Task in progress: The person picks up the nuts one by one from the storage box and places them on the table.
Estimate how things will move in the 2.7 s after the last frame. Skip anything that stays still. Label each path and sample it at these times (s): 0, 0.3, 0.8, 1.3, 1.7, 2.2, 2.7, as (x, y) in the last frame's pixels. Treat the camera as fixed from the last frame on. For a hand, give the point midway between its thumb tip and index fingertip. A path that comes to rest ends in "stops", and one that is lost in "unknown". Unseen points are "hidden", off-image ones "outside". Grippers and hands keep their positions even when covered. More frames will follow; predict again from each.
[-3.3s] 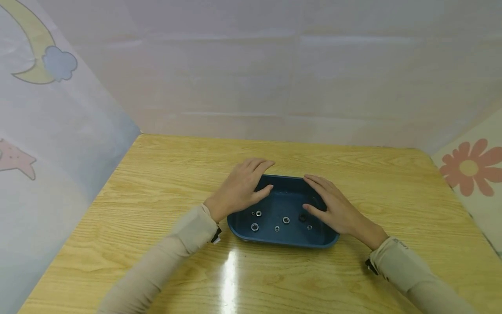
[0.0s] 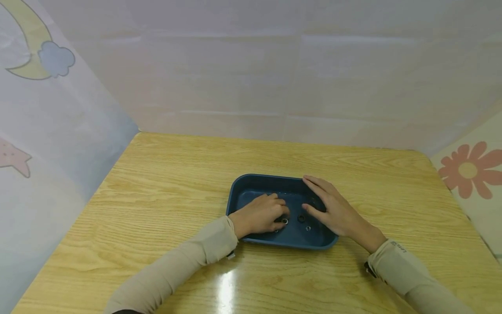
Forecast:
large silver nut: (285, 221) (285, 218) (284, 215) (281, 208) (270, 193) (254, 181) (238, 173)
left hand: (293, 224) (293, 222) (292, 219) (290, 211) (278, 196) (262, 182) (244, 173)

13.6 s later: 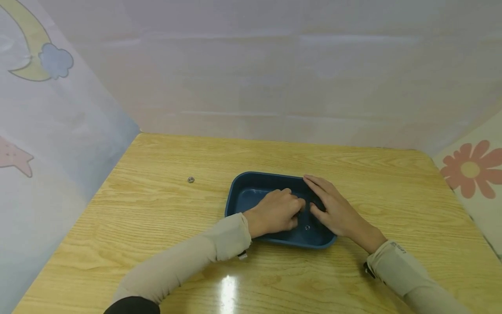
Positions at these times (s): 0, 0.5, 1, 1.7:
black nut: (300, 209) (287, 203) (268, 189) (238, 174)
left hand: (305, 216) (296, 207) (277, 192) (247, 176)

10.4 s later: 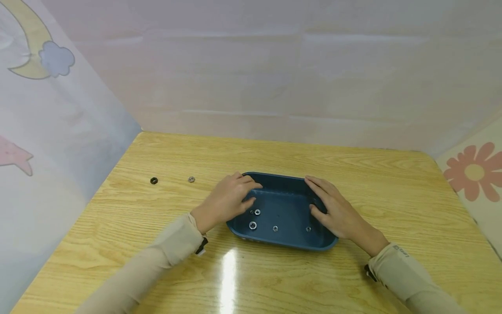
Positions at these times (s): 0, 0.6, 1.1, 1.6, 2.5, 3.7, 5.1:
left hand: (263, 196) (267, 204) (267, 207) (266, 212) (264, 211) (263, 207) unknown

